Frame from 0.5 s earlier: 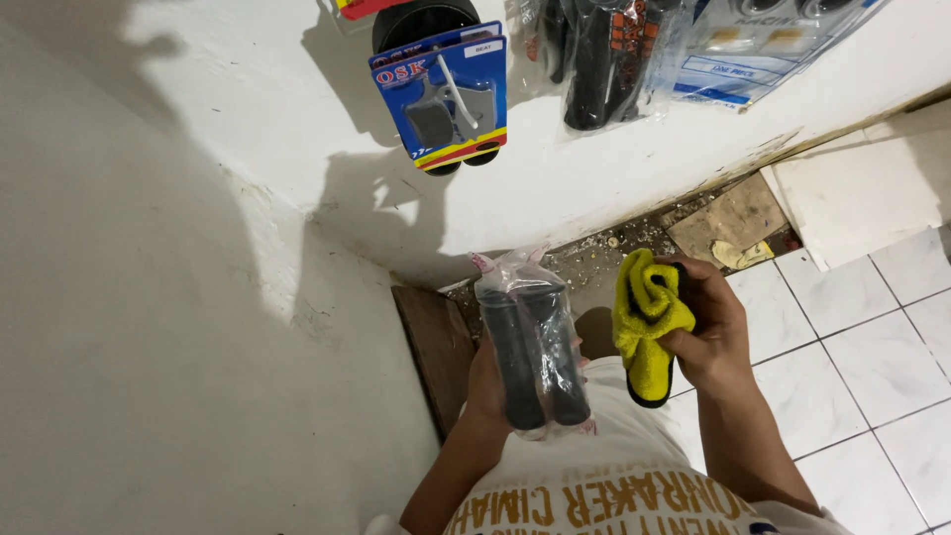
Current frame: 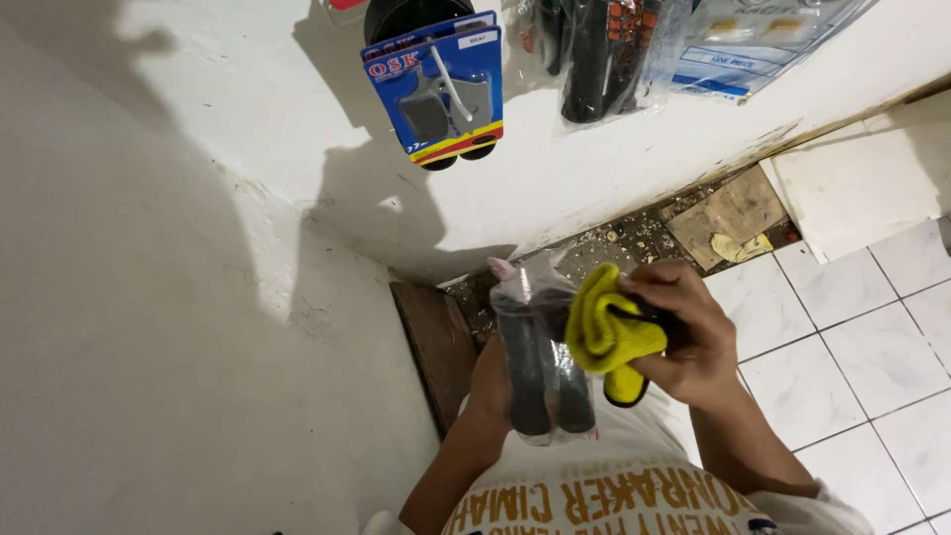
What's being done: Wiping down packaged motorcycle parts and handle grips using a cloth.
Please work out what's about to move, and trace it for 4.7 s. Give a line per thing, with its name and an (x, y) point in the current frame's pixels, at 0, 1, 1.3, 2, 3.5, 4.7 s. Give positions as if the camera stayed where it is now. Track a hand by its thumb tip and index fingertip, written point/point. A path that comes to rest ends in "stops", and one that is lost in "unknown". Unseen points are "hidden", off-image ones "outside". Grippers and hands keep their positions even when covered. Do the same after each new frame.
black handle grips in clear plastic bag: (541, 354) (531, 354) (532, 354) (516, 363) (533, 339) (581, 319)
yellow cleaning cloth: (612, 333) (580, 398) (578, 391) (613, 318) (479, 283) (474, 324)
left hand: (514, 329)/(547, 319) (501, 319)/(533, 316) (500, 318)/(539, 317) (485, 326)/(528, 315) (481, 325)/(484, 300) (419, 338)/(452, 299)
right hand: (618, 351)/(632, 289) (610, 435)/(572, 395) (592, 400)/(577, 357) (619, 314)/(628, 272) (562, 350)/(544, 306) (624, 303)/(560, 287)

